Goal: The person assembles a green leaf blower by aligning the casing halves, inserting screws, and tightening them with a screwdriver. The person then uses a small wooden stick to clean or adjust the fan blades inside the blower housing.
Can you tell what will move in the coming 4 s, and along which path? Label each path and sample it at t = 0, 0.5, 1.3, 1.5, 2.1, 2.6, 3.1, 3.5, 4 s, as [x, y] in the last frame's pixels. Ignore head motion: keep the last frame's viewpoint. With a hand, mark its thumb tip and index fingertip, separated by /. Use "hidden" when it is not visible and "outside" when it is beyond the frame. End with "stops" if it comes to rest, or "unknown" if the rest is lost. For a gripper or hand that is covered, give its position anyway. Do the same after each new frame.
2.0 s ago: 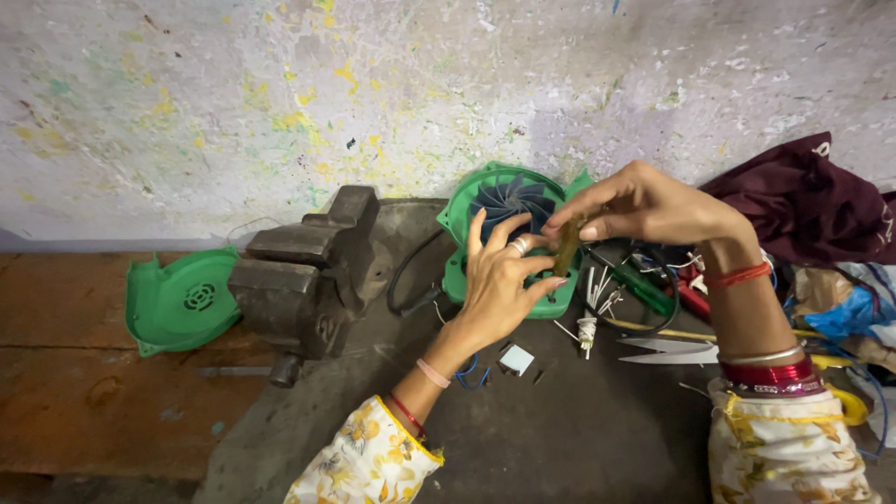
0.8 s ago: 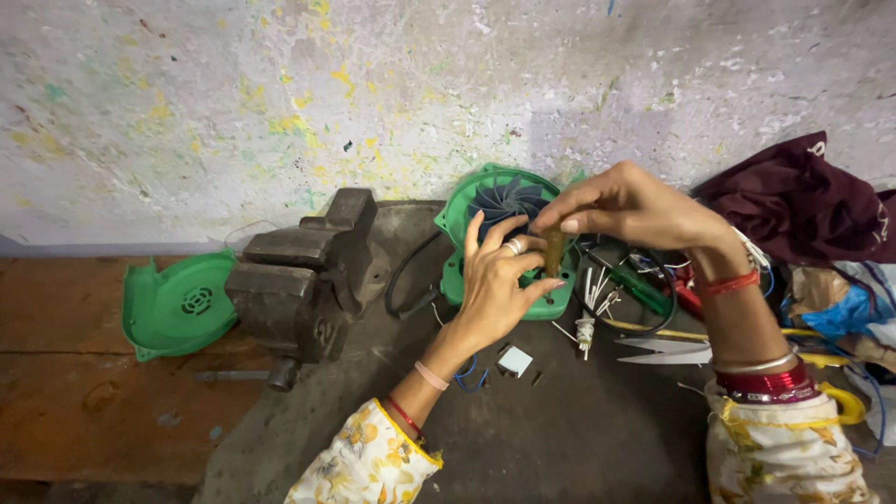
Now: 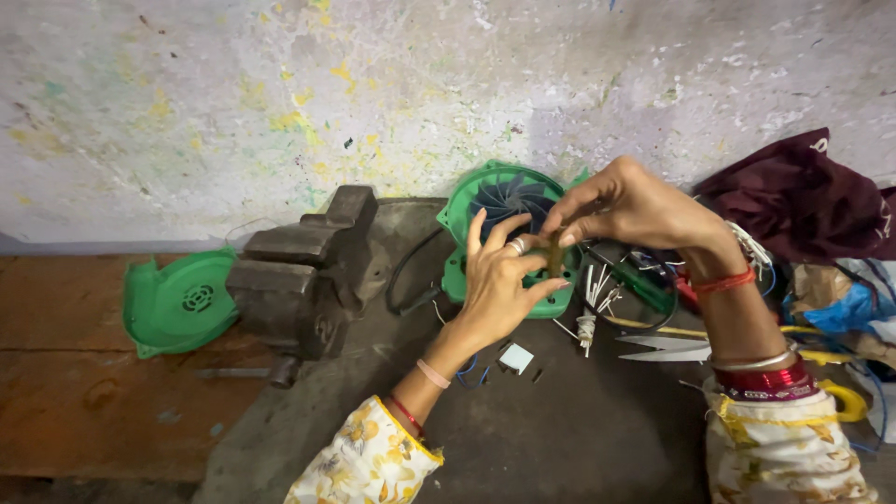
right hand: [562, 243]/[545, 226] [565, 242]/[555, 222] [579, 243]/[564, 228] [578, 246]/[564, 228] [562, 244]/[549, 225] [568, 237]/[548, 221] [565, 239]/[552, 220] [566, 231]/[536, 209] [565, 244]/[535, 233]

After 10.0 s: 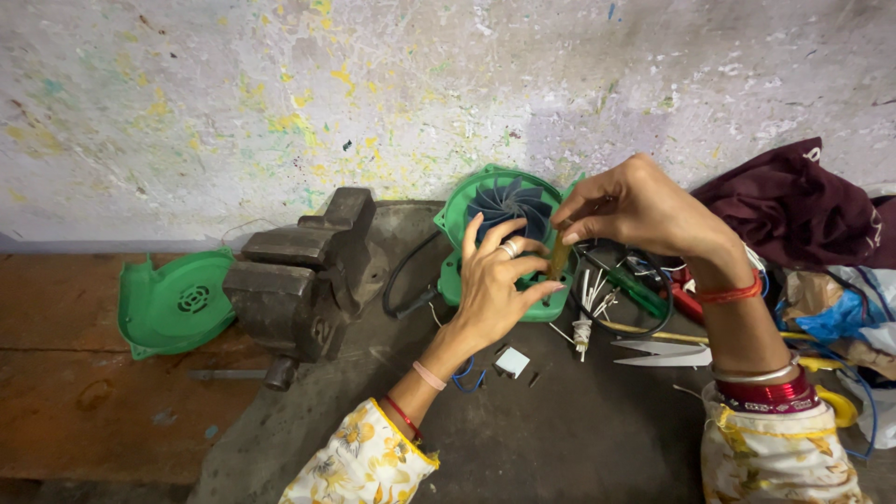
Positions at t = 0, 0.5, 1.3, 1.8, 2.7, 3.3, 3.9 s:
screwdriver with translucent amber handle: [557, 259] [558, 262] [560, 263] [557, 264] [564, 252] [621, 242] [617, 238]
left hand: [558, 286]/[545, 270] [559, 292]/[546, 272] [559, 290]/[549, 273] [559, 288]/[549, 272] [562, 295]/[550, 266] [521, 243]/[518, 239] [308, 178]/[303, 161]
right hand: [569, 239]/[557, 218] [565, 246]/[564, 228] [569, 250]/[550, 240] [566, 247]/[556, 231] [571, 224]/[553, 208] [588, 204]/[574, 204] [585, 202]/[572, 208]

